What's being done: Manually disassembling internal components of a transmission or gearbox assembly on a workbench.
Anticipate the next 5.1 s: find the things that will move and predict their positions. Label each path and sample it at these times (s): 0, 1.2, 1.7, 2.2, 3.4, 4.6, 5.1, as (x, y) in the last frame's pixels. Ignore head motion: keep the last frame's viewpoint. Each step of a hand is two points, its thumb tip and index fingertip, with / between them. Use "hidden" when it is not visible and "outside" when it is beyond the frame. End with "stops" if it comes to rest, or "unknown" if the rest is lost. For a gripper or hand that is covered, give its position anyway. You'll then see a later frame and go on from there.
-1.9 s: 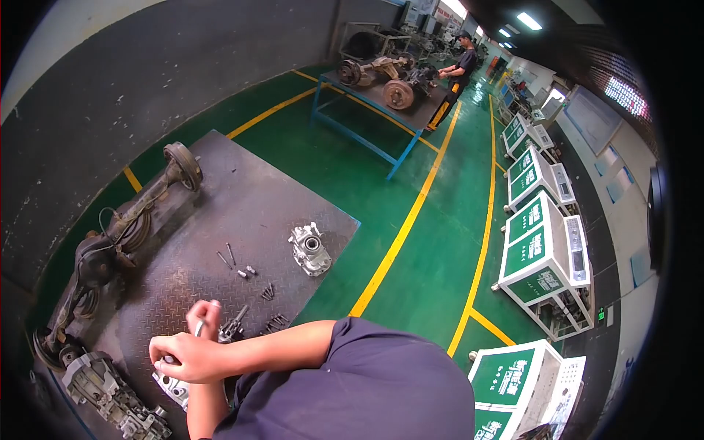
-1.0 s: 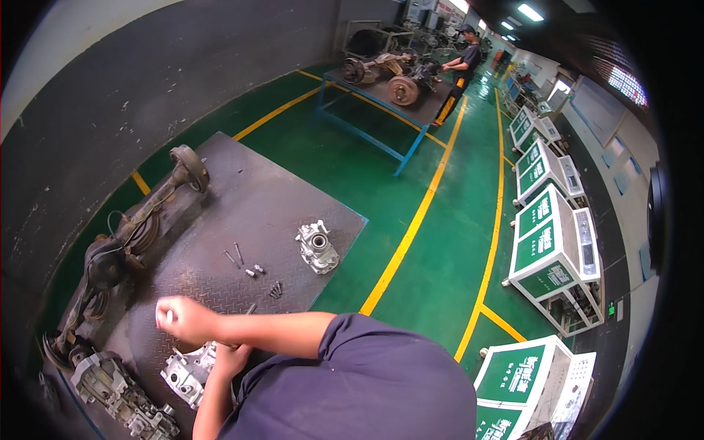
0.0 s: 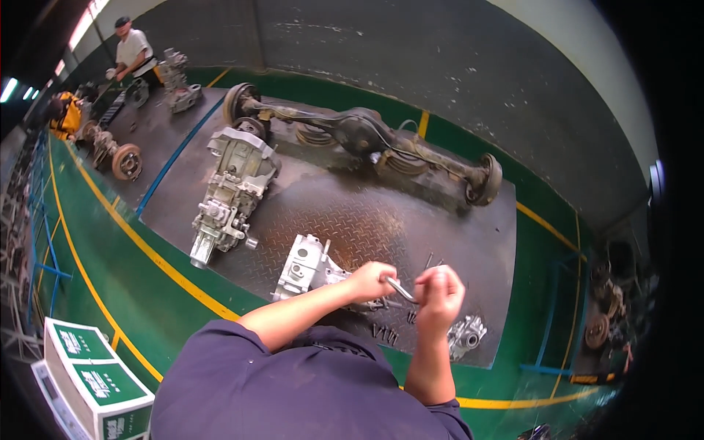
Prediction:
bent steel speed wrench: (401, 290) (400, 283) (400, 283) hidden (400, 274) (419, 273) (424, 301)
left hand: (397, 288)/(389, 288) (411, 285)/(401, 286) (414, 286)/(402, 288) (423, 291)/(416, 293) (393, 289)/(387, 290) (385, 308)/(396, 287) (246, 353)/(246, 354)
right hand: (438, 269)/(422, 283) (413, 288)/(406, 289) (407, 299)/(400, 300) (392, 297)/(386, 296) (417, 251)/(406, 254) (458, 226)/(450, 237) (474, 237)/(463, 254)

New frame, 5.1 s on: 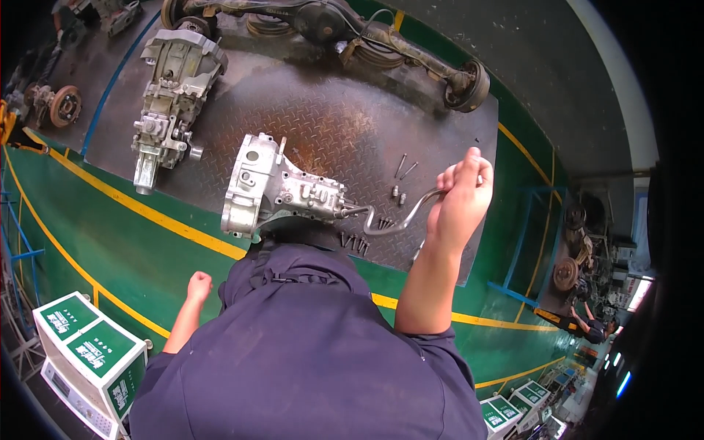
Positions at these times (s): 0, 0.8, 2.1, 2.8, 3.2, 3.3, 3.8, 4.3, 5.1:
bent steel speed wrench: (407, 220) (369, 182) (340, 194) (353, 248) (371, 215) (393, 192) (329, 269) (259, 280) (245, 286)
long steel bolt: hidden hidden hidden hidden hidden hidden hidden (343, 204) (427, 178)
left hand: (209, 277)/(209, 278) (209, 265)/(214, 264) (198, 270)/(201, 270) (211, 264)/(214, 264) (184, 250)/(188, 247) (170, 242)/(173, 239) (329, 244)/(320, 236) (250, 293)/(248, 296) (242, 296)/(246, 303)
right hand: (475, 148)/(459, 166) (450, 196)/(433, 200) (400, 197)/(395, 189) (359, 232)/(375, 170) (409, 214)/(384, 230) (452, 246)/(411, 249) (385, 263)/(353, 226) (330, 220)/(334, 215) (431, 177)/(433, 176)

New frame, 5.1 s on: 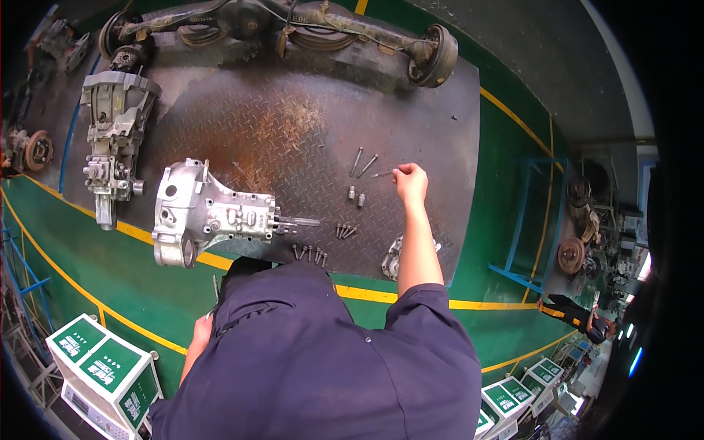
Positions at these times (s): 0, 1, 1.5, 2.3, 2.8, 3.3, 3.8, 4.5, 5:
bent steel speed wrench: (215, 302) (219, 305) (218, 304) (214, 303) (265, 267) (376, 268) (389, 234) (382, 221) (382, 221)
long steel bolt: hidden (266, 202) (368, 163) (383, 169) stops
left hand: (212, 312)/(218, 318) (216, 315)/(223, 322) (213, 316)/(220, 322) (212, 313)/(213, 323) (254, 295)/(243, 299) (283, 306)/(293, 284) (203, 317)/(202, 309) (149, 236)/(146, 228) (164, 215)/(166, 215)
right hand: (393, 170)/(397, 168) (273, 217)/(269, 210) (371, 163)/(373, 159) (357, 178)/(353, 194) (269, 271)/(265, 270) (409, 238)/(399, 244) (395, 212)/(399, 215) (296, 228)/(310, 217) (284, 227)/(289, 223)

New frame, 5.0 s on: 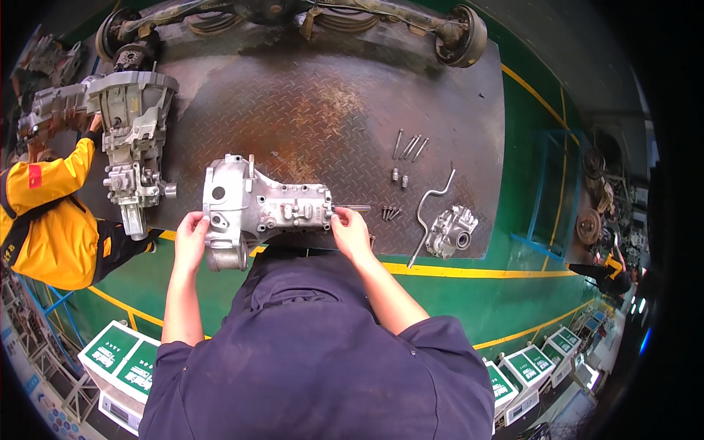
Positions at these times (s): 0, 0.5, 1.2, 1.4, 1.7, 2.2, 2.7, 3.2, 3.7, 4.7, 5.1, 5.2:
silver upper gearbox housing half: (260, 207) (261, 209) (258, 206) (255, 206) (251, 204) (283, 207) (309, 97) (308, 93) (314, 87) stops
left hand: (206, 218)/(208, 217) (206, 218)/(208, 217) (201, 204)/(210, 210) (193, 205)/(204, 209) (171, 205)/(185, 207) (211, 191)/(213, 207) (247, 80)/(251, 86) (264, 73)/(255, 69) (232, 148)/(237, 139) (241, 212)/(241, 208) (238, 214)/(237, 211) (236, 217)/(236, 213)
right hand: (335, 216)/(337, 211) (357, 204)/(353, 208) (346, 200)/(341, 206) (349, 201)/(343, 207) (362, 198)/(355, 207) (378, 227)/(374, 232) (400, 107)/(393, 126) (380, 84)/(387, 97) (372, 161)/(375, 162) (371, 198)/(365, 205) stops

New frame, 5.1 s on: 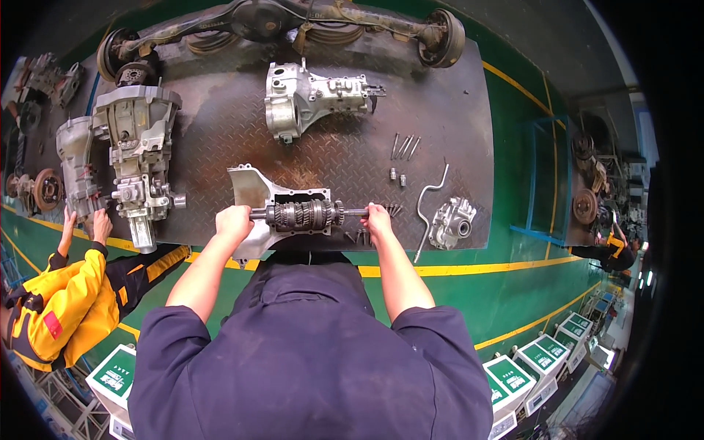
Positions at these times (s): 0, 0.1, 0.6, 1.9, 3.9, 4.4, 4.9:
steel gear shaft: (304, 216) (304, 217) (310, 234) (302, 252) (322, 227) (292, 215) (292, 215)
left hand: (247, 222)/(246, 219) (245, 224)/(244, 221) (249, 247)/(247, 245) (234, 259)/(232, 257) (256, 259)/(252, 259) (224, 226)/(224, 223) (229, 228)/(229, 225)
right hand: (370, 202)/(364, 209) (371, 203)/(365, 210) (394, 212)/(391, 217) (405, 223)/(401, 226) (377, 201)/(378, 207) (349, 212)/(350, 219) (350, 206)/(356, 217)

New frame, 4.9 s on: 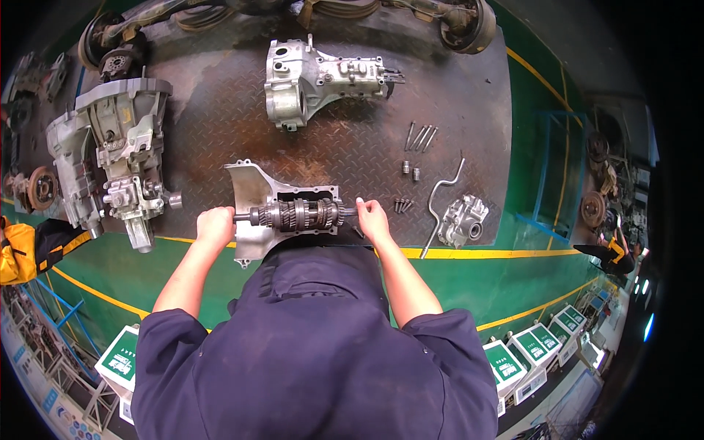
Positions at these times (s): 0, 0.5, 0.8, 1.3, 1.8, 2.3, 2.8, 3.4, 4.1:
bunch of short dark bolts: (365, 231) (365, 231) (365, 231) (364, 228) (368, 226) (373, 223) (391, 218) (371, 223) (457, 132)
left hand: (230, 225)/(229, 221) (230, 228)/(233, 201) (268, 251)/(271, 233) (273, 273)/(276, 264) (272, 271)/(275, 262) (292, 267)/(294, 258) (318, 271)/(319, 261) (329, 286)/(327, 277) (317, 305)/(312, 295)
right hand: (359, 199)/(364, 209) (380, 203)/(378, 210) (362, 241)/(386, 222) (361, 231)/(376, 221) (369, 232)/(375, 221) (375, 228)/(376, 220) (387, 224)/(390, 217) (373, 230)/(369, 222) (459, 135)/(460, 132)

